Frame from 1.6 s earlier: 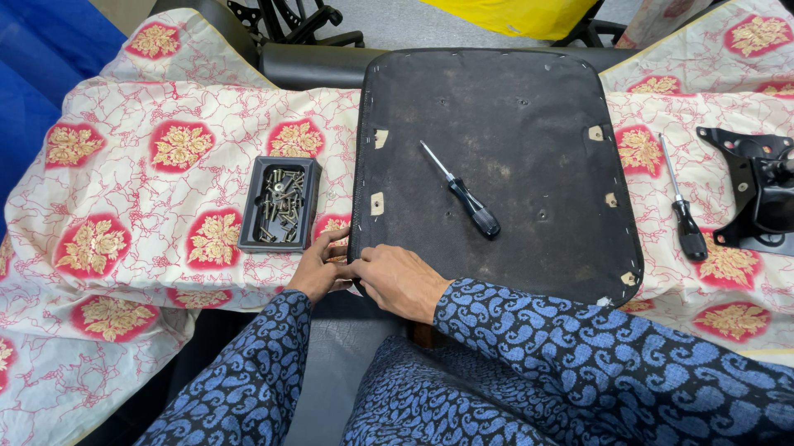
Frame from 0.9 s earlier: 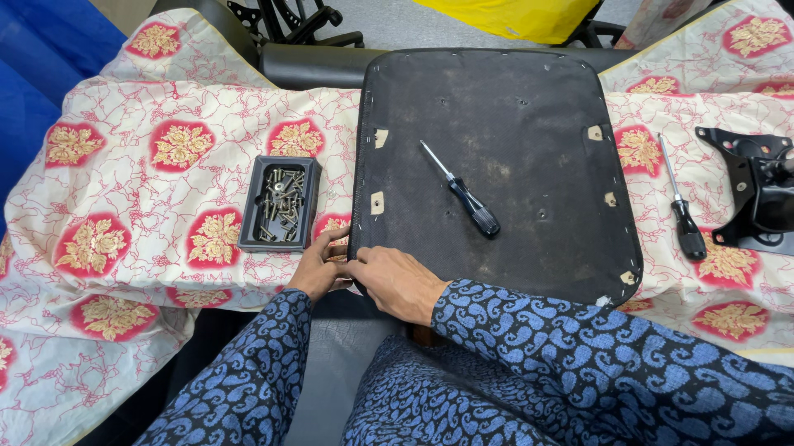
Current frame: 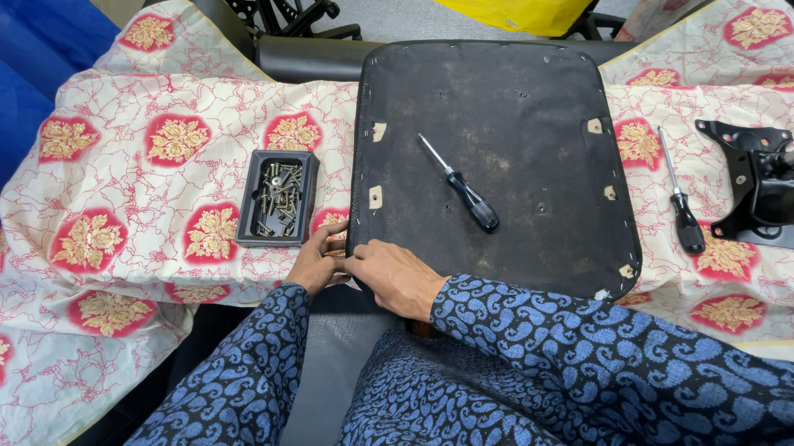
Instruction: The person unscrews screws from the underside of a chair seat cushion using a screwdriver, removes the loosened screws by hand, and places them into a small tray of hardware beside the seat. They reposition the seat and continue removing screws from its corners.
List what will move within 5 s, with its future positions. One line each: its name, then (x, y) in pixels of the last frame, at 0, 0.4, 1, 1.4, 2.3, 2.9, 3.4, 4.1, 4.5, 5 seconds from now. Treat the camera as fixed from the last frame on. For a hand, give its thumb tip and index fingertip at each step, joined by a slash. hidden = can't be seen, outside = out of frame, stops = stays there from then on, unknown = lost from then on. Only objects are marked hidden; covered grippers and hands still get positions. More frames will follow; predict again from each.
right hand: (374, 282)/(345, 266) (363, 283)/(354, 266) (377, 281)/(354, 265) (380, 280)/(357, 267) (380, 283)/(362, 274) (378, 281)/(360, 270) (375, 276)/(353, 264) (380, 276)/(349, 262) (374, 281)/(349, 266) (376, 279)/(361, 273)

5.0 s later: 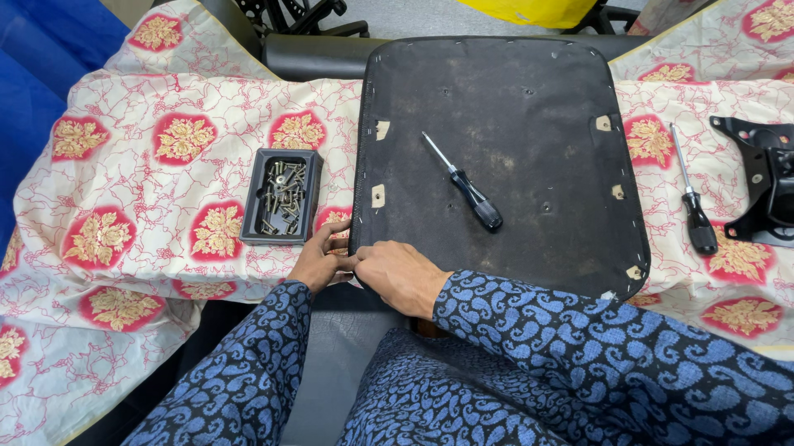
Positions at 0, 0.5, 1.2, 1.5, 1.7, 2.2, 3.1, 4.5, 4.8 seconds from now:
black-handled screwdriver: (462, 182) (462, 182) (462, 182) (462, 182) (462, 182) (462, 182) (465, 183) (632, 198) (633, 194)
small brass screw: hidden hidden (393, 243) (430, 208) (452, 205) (463, 185) hidden hidden hidden
left hand: (354, 263)/(350, 223) (356, 264)/(352, 225) (365, 262)/(349, 227) (383, 223)/(370, 203) (450, 208)/(448, 194) (455, 187)/(456, 184) (296, 189)/(288, 185) (411, 196)/(380, 156) (408, 195)/(378, 155)
right hand: (379, 279)/(364, 273) (379, 276)/(363, 268) (386, 250)/(387, 243) (440, 205)/(434, 204) (462, 194)/(450, 198) (475, 173)/(477, 192) (470, 213)/(485, 195) (636, 211)/(647, 214) (621, 192)/(631, 187)

